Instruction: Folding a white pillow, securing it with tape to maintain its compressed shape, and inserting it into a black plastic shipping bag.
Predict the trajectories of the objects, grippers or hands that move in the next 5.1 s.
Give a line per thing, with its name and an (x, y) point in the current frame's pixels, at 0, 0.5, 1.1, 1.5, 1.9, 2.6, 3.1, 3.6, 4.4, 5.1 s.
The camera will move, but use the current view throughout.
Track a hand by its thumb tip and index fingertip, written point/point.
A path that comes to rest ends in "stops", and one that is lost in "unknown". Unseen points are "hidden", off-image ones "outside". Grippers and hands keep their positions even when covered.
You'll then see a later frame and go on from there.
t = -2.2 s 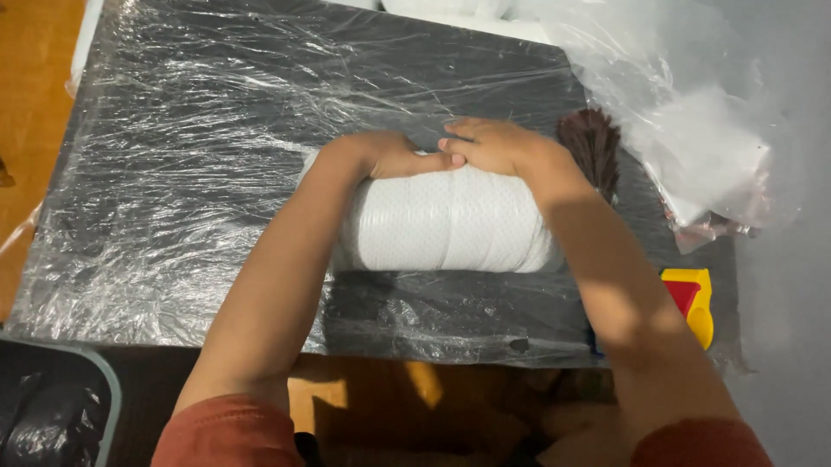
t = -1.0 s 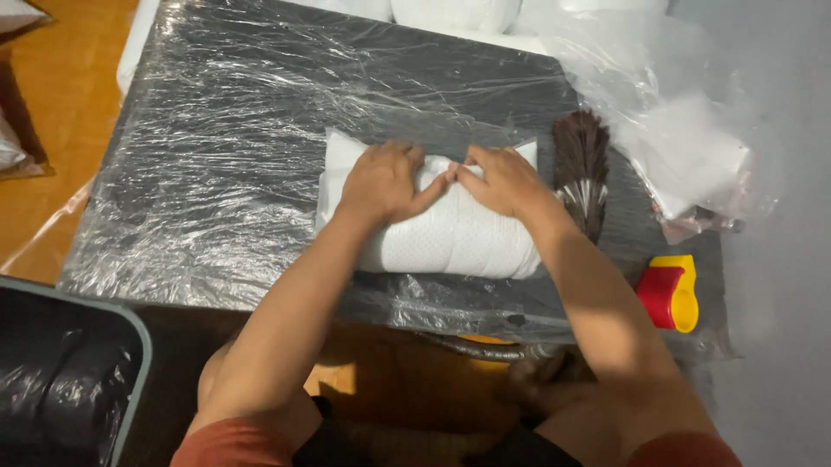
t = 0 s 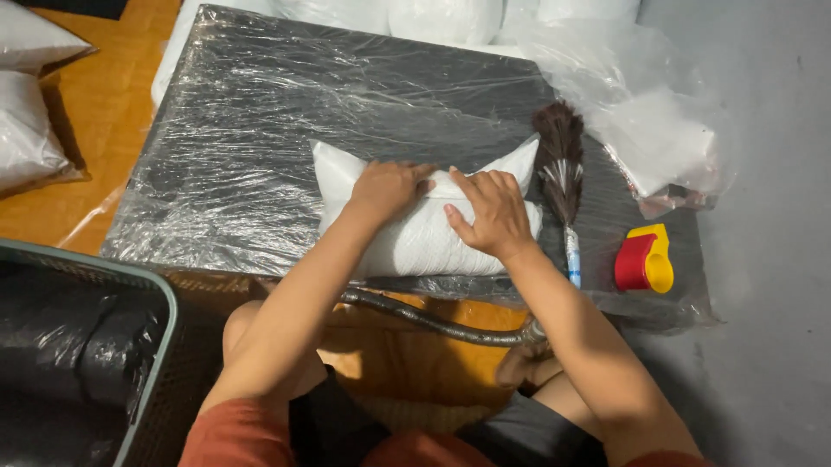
white pillow in clear plastic: (423, 221) (430, 225) (448, 211) (459, 207) (455, 208) (457, 207) (456, 211) (458, 210) (442, 214) (441, 216)
red and yellow tape dispenser: (644, 261) (644, 261) (644, 261) (644, 261) (644, 261) (644, 261) (647, 253) (713, 178) (509, 162) (485, 181)
left hand: (430, 183)/(436, 167) (446, 260)/(431, 188) (446, 264)/(453, 194) (455, 257)/(465, 197) (453, 259)/(475, 211) (447, 259)/(470, 215) (451, 260)/(471, 217) (434, 236)/(472, 212) (450, 255)/(470, 213) (448, 265)/(471, 215)
right hand: (446, 209)/(454, 178) (442, 223)/(450, 193) (460, 268)/(471, 203) (468, 256)/(477, 206) (467, 257)/(477, 208) (544, 237)/(572, 210) (631, 265)/(651, 271) (758, 170)/(737, 165) (529, 122)/(511, 135) (504, 141)/(509, 159)

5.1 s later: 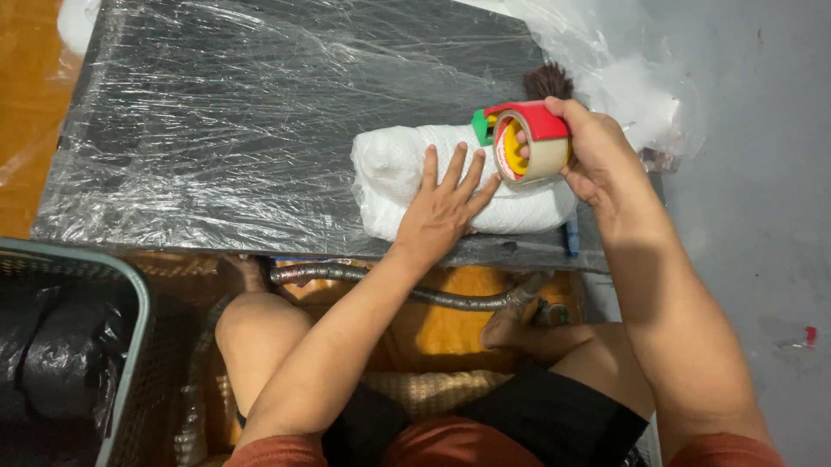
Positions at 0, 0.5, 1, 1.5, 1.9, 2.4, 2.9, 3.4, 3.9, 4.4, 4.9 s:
white pillow in clear plastic: (465, 179) (464, 179) (465, 179) (466, 178) (467, 178) (472, 178) (468, 174) (474, 169) (480, 183) (486, 202) (488, 208)
red and yellow tape dispenser: (525, 140) (521, 144) (519, 148) (519, 153) (520, 140) (512, 155) (513, 191) (508, 278) (499, 295) (498, 310) (495, 316)
left hand: (471, 231)/(500, 178) (470, 230)/(497, 177) (469, 231)/(495, 177) (468, 231)/(492, 178) (467, 232)/(484, 164) (467, 228)/(466, 161) (466, 227)/(464, 155) (462, 226)/(474, 148) (463, 222)/(489, 189) (460, 242)/(490, 221) (478, 270)/(488, 231)
right hand: (548, 97)/(547, 117) (539, 101)/(537, 122) (537, 109)/(532, 126) (538, 114)/(530, 131) (538, 96)/(534, 120) (525, 130)/(516, 147) (512, 194)/(505, 209) (514, 296)/(501, 297) (504, 317)/(491, 317) (491, 329)/(485, 336) (488, 337)/(480, 336)

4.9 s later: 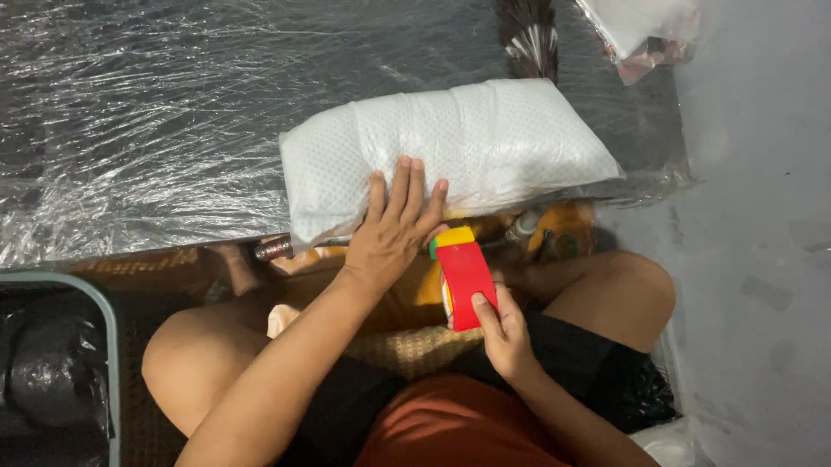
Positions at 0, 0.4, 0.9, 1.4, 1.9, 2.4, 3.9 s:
white pillow in clear plastic: (444, 153) (445, 155) (445, 154) (437, 152) (432, 118) (430, 116) (427, 124)
red and yellow tape dispenser: (464, 276) (463, 274) (465, 269) (483, 282) (639, 116) (612, 120) (612, 139)
left hand: (445, 225)/(446, 181) (431, 212)/(447, 184) (426, 209)/(446, 183) (441, 210)/(443, 174) (447, 184)/(436, 120) (446, 177)/(433, 110) (445, 182)/(431, 112)
right hand: (465, 295)/(458, 294) (466, 285)/(456, 284) (469, 264)/(460, 264) (475, 280)/(473, 293) (623, 127)/(641, 134) (594, 136)/(617, 126) (418, 76)/(421, 43)

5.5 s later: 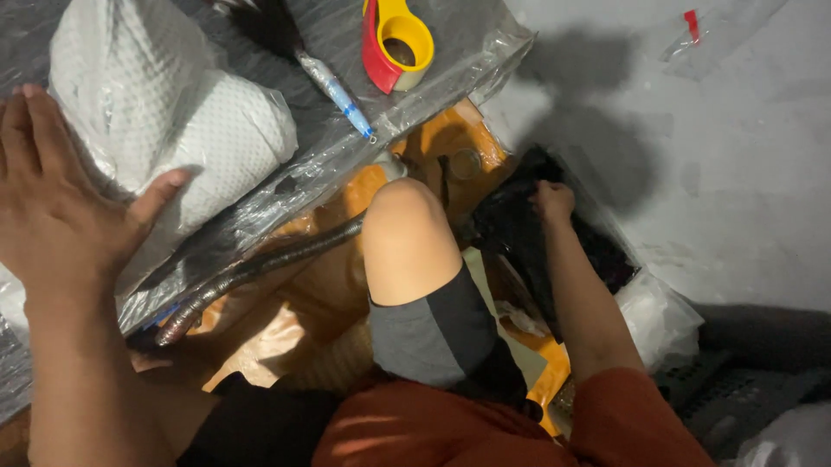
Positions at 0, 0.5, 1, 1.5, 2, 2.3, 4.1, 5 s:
white pillow in clear plastic: (156, 136) (117, 150) stops
black plastic bag: (539, 240) (539, 238) (558, 236) (533, 232) (541, 232) (545, 232) hidden hidden
left hand: (190, 170)/(31, 93) (70, 151)/(62, 187) (27, 200)/outside (38, 204)/(22, 183) (33, 207)/(12, 182) (29, 210)/(12, 186) outside outside
right hand: (541, 182)/(539, 188) (586, 189)/(567, 192) (506, 223)/(524, 213) (546, 183)/(545, 185) (584, 202)/(594, 228) (603, 198)/(601, 229) unknown

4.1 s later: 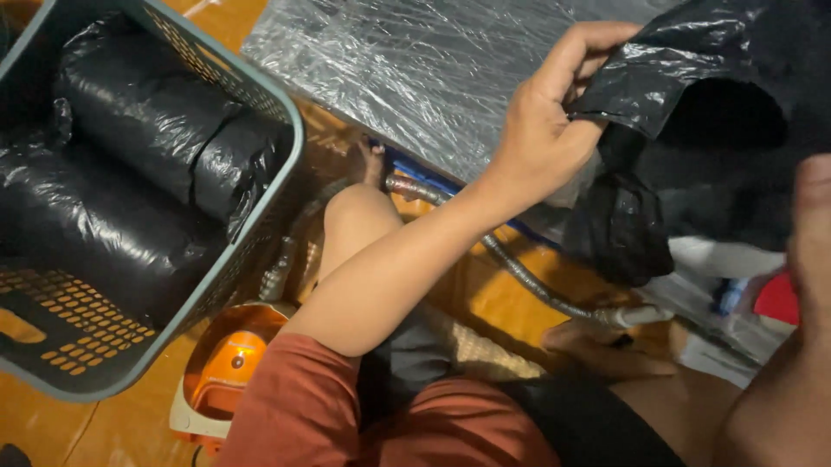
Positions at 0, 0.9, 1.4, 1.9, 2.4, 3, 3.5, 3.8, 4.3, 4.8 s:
white pillow in clear plastic: (708, 257) (708, 257) (708, 257) (708, 257) (705, 180) (728, 173) (618, 267) (608, 282) (594, 278) (605, 274)
black plastic bag: (708, 123) (721, 54) outside outside outside outside (665, 27) (702, 34) (653, 31) (677, 35)
left hand: (619, 87)/(639, 39) (550, 50)/outside (578, 30)/outside outside outside outside (605, 39)/(628, 15) (633, 69)/(657, 53) (663, 98)/(677, 81) (658, 127)/(676, 112)

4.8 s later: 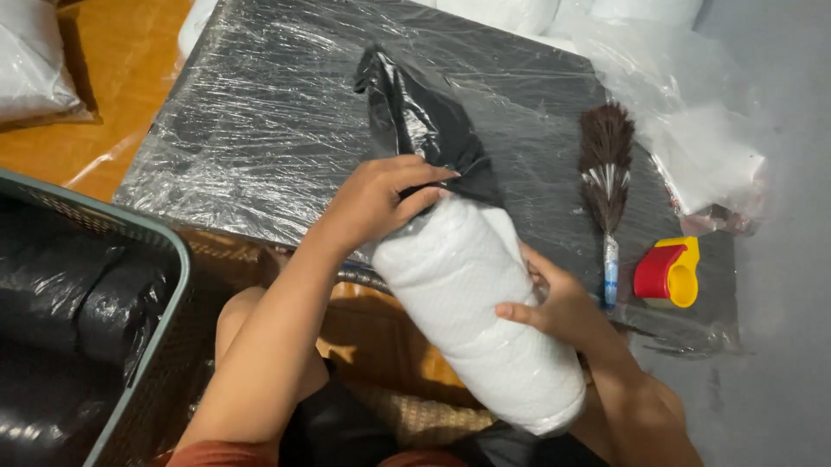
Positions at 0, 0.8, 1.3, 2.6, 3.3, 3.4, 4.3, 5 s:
white pillow in clear plastic: (480, 311) (504, 304) (505, 291) (501, 286) (501, 272) (502, 271) (478, 295) (499, 293)
black plastic bag: (426, 127) (448, 128) (453, 120) (459, 108) (448, 100) (450, 100) (446, 118) (466, 114)
left hand: (444, 191)/(453, 176) (427, 198)/(434, 167) (431, 180)/(423, 172) (398, 163)/(398, 152) (438, 171)/(427, 160) (435, 177)/(432, 164) (406, 168)/(407, 146) (406, 202)/(429, 150)
right hand: (499, 313)/(522, 243) (526, 263)/(538, 238) (528, 245)/(529, 247) (534, 241)/(522, 252) (548, 233)/(520, 253) (552, 232)/(521, 250) (503, 272)/(516, 242) (516, 249)/(525, 235)

